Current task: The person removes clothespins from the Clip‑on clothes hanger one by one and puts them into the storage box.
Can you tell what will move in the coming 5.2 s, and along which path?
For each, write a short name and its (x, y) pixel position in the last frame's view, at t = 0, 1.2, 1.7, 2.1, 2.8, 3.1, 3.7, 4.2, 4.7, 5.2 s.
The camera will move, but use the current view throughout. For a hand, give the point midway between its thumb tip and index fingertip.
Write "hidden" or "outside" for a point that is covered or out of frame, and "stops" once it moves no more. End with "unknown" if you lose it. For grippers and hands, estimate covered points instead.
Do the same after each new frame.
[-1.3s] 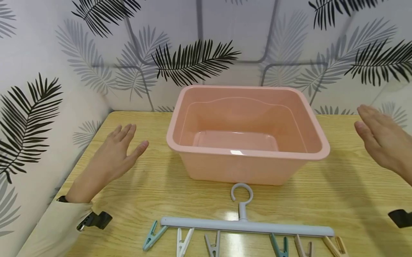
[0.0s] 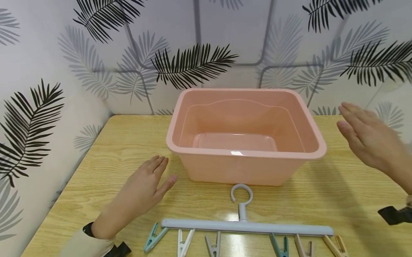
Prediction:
light blue clip hanger: (245, 226) (245, 226) (245, 226) (245, 226) (246, 226) (245, 226) (248, 227) (248, 218) (243, 211) (240, 216)
yellow clothespin: (338, 247) (338, 247) (338, 247) (338, 247) (338, 247) (338, 247) (347, 253) (329, 245) (334, 242) (334, 248)
dusty pink clothespin: (305, 248) (305, 248) (305, 248) (305, 248) (305, 248) (305, 248) (311, 251) (300, 242) (301, 239) (299, 245)
dark teal clothespin: (281, 247) (281, 247) (281, 247) (281, 247) (281, 247) (281, 247) (284, 249) (271, 234) (270, 231) (268, 236)
left hand: (175, 165) (204, 188) (212, 195) (217, 209) (219, 220) (216, 220) (219, 218) (220, 207) (212, 202) (209, 203)
right hand: (332, 115) (317, 116) (314, 116) (308, 117) (303, 117) (300, 117) unknown

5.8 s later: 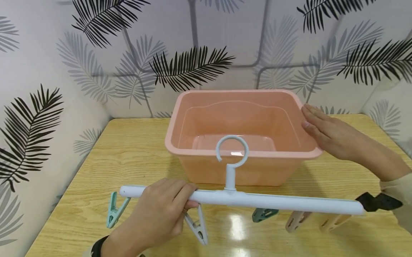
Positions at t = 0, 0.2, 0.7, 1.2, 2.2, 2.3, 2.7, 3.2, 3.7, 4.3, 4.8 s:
light blue clip hanger: (232, 198) (228, 190) (224, 161) (208, 136) (218, 107) (223, 103) (215, 111) (216, 112) (212, 112) (205, 108) (206, 111)
yellow clothespin: (335, 222) (330, 213) (330, 178) (313, 147) (312, 120) (328, 121) (344, 124) (348, 124) (328, 126) (315, 128) (317, 124)
dusty pink clothespin: (297, 221) (293, 211) (292, 180) (277, 151) (284, 126) (292, 122) (279, 128) (279, 127) (273, 127) (269, 124) (270, 127)
dark teal clothespin: (263, 214) (259, 206) (256, 178) (243, 153) (251, 127) (258, 124) (246, 131) (249, 130) (245, 129) (239, 126) (239, 129)
left hand: (198, 190) (195, 183) (190, 156) (176, 134) (184, 110) (188, 105) (183, 110) (184, 112) (181, 112) (173, 110) (174, 112)

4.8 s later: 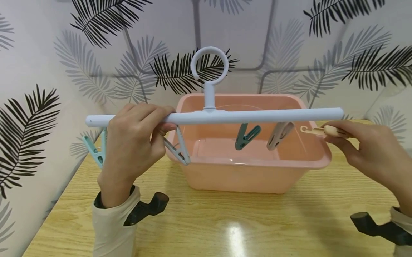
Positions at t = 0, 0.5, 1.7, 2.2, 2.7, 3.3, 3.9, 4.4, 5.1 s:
light blue clip hanger: (211, 116) (212, 119) (212, 129) (212, 129) (206, 125) (205, 121) (204, 127) (201, 126) (205, 127)
yellow clothespin: (327, 131) (320, 113) (270, 119) (253, 115) (251, 152) stops
dusty pink clothespin: (279, 135) (280, 139) (281, 154) (280, 154) (274, 149) (279, 133) (277, 145) (287, 147) (297, 143)
dark teal clothespin: (246, 136) (247, 140) (247, 152) (246, 153) (240, 149) (243, 140) (240, 148) stops
left hand: (177, 116) (178, 118) (176, 123) (175, 124) (172, 120) (175, 124) (178, 127) (177, 125) (182, 126)
right hand: (320, 134) (313, 124) (269, 126) (254, 121) (262, 107) (329, 108) (267, 145) (273, 142) (280, 144)

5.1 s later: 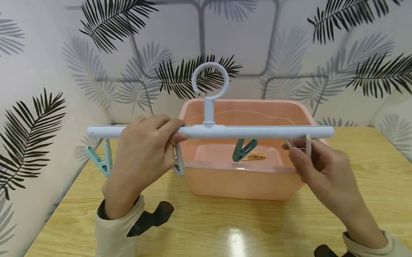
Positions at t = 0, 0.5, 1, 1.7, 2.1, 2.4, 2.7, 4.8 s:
dusty pink clothespin: (301, 148) (309, 147) (309, 145) (311, 145) (311, 143) (314, 143) (317, 143) hidden
right hand: (284, 149) (298, 152) (299, 148) (303, 142) stops

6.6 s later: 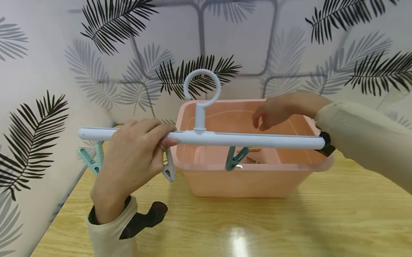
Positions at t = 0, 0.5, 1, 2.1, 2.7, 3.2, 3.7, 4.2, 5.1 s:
light blue clip hanger: (200, 137) (203, 136) (213, 135) (240, 124) (248, 123) (248, 121) (239, 129) (241, 133) (250, 133)
dark teal clothespin: (235, 158) (237, 158) (247, 156) (272, 145) (280, 147) (289, 146) (291, 148) (292, 150) (306, 151)
left hand: (177, 134) (180, 133) (188, 133) (211, 125) (220, 123) (220, 123) (214, 130) (215, 134) (222, 131)
right hand: (254, 130) (265, 120) (286, 108) (295, 147) (270, 142) (276, 142) (277, 148) (282, 151) (291, 146)

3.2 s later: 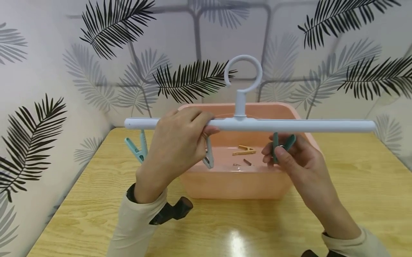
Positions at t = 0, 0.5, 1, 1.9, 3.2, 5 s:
light blue clip hanger: (241, 124) (233, 131) (235, 135) (244, 134) (227, 128) (221, 128)
dark teal clothespin: (281, 148) (283, 149) (284, 151) (297, 153) (289, 148) (307, 93)
left hand: (214, 125) (208, 132) (210, 135) (216, 133) (203, 129) (201, 129)
right hand: (269, 144) (270, 150) (274, 153) (283, 147) (278, 153) (292, 101)

